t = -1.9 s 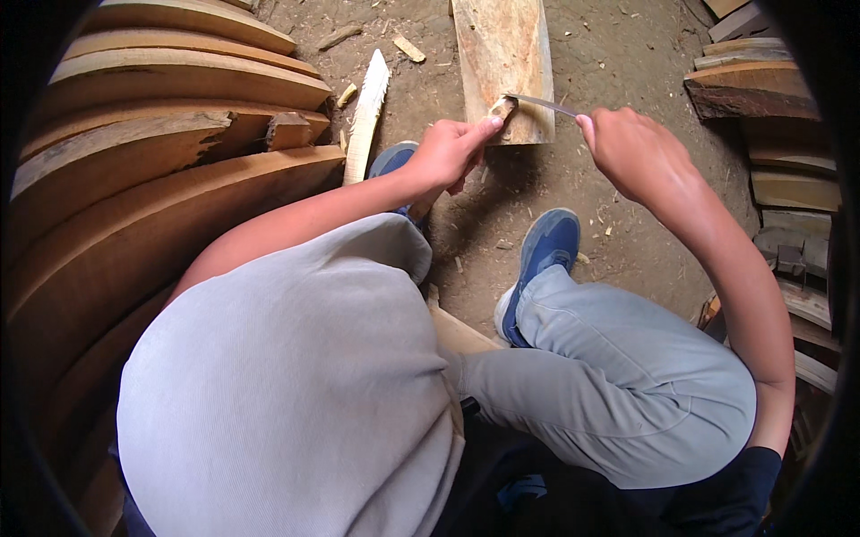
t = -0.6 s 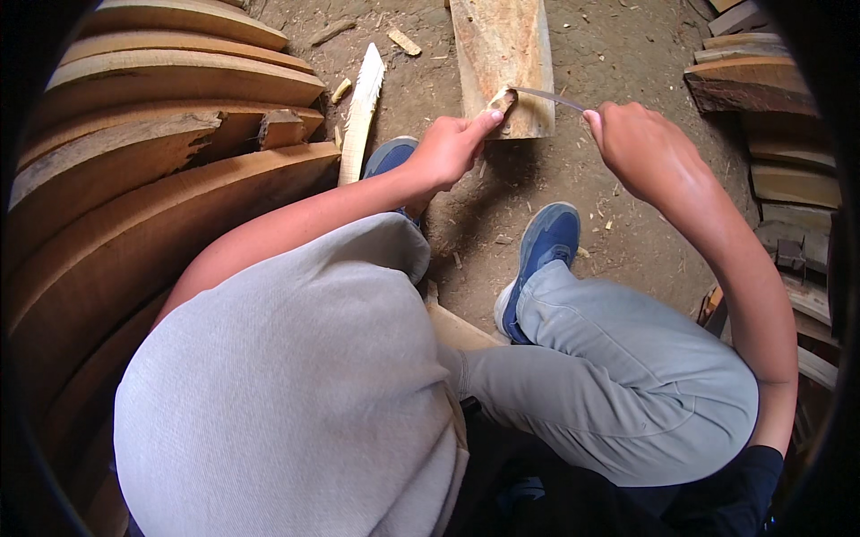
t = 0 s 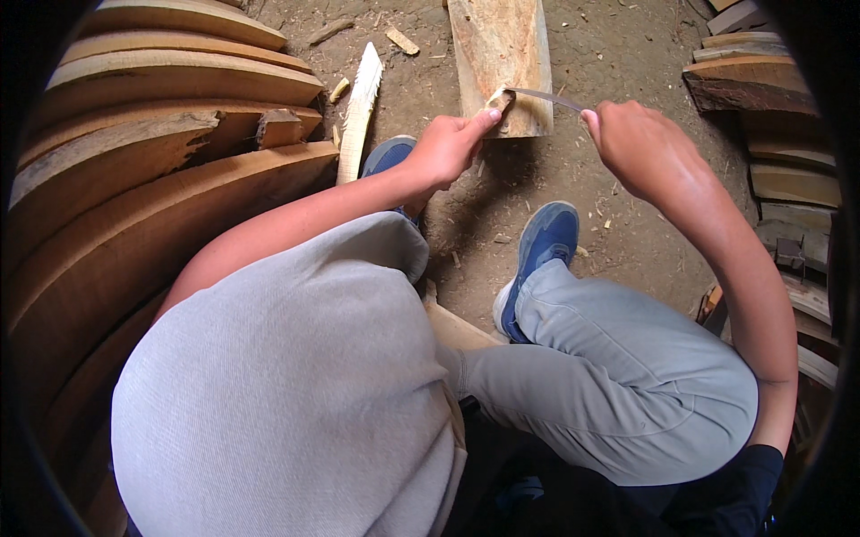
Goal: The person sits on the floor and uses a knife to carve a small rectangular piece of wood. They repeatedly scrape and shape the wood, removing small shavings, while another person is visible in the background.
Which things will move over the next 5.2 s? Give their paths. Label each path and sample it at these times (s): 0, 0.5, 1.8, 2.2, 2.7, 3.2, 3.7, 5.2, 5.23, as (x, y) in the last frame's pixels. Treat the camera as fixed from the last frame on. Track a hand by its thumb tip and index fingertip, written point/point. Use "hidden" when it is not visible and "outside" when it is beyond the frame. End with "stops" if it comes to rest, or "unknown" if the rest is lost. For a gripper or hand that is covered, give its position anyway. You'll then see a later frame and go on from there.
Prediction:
metal carving knife: (564, 102) (564, 106) (561, 103) (562, 104) (562, 100) (561, 104) (548, 94) (558, 102) (560, 104)
right hand: (596, 114)/(618, 137) (593, 126)/(607, 143) (587, 112)/(612, 135) (603, 133)/(605, 139) (601, 123)/(610, 134) (587, 126)/(604, 141) (588, 137)/(581, 130) (599, 134)/(598, 133) (602, 135)/(600, 135)

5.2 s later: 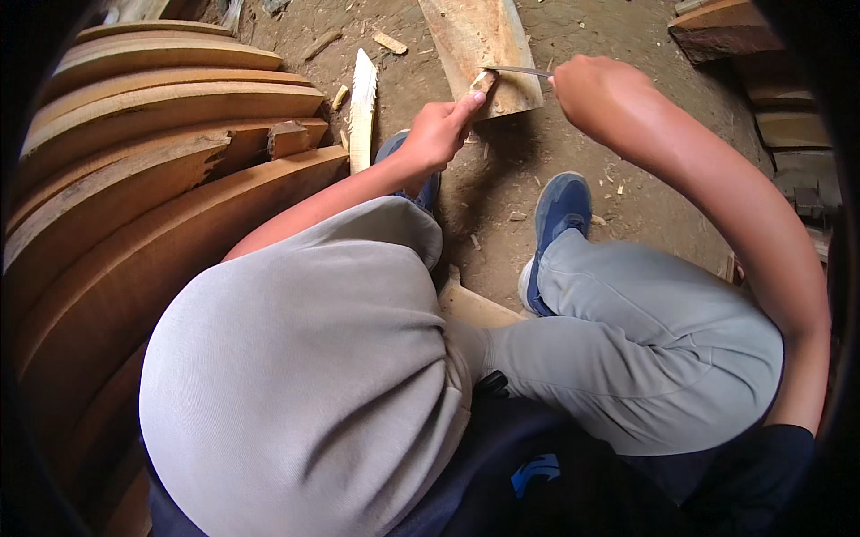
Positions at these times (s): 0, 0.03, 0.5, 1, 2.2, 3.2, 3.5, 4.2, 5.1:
right hand: (581, 95)/(581, 96) (584, 96)/(584, 98) (574, 92)/(577, 93) (566, 82)/(591, 94) (563, 81)/(590, 94) (580, 90)/(580, 91) (568, 84)/(589, 96) (585, 90)/(586, 94) (567, 82)/(584, 92)

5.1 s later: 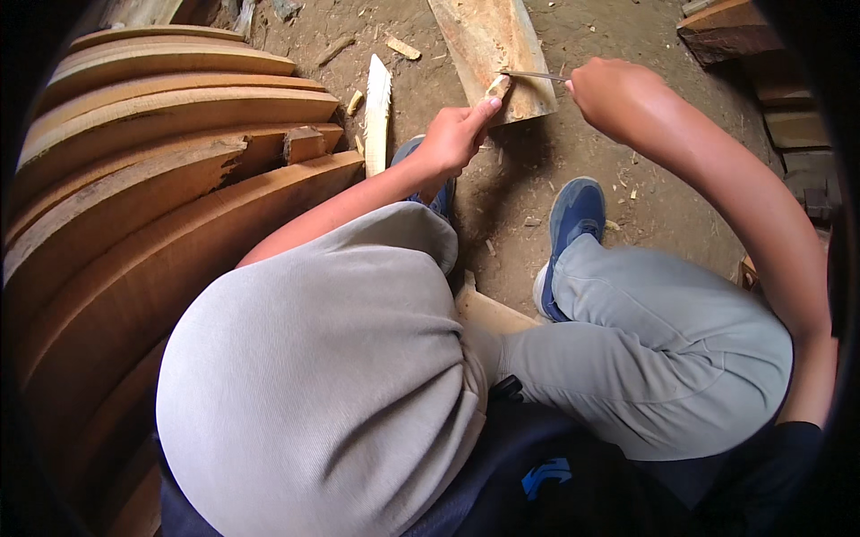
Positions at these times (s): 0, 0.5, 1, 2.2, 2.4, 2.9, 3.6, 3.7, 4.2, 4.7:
right hand: (582, 87)/(598, 97) (592, 86)/(603, 93) (596, 99)/(591, 99) (584, 91)/(588, 96) (584, 87)/(596, 95) (595, 98)/(593, 101) (575, 88)/(593, 100) (573, 87)/(596, 102) (597, 102)/(595, 104) (573, 87)/(597, 99)

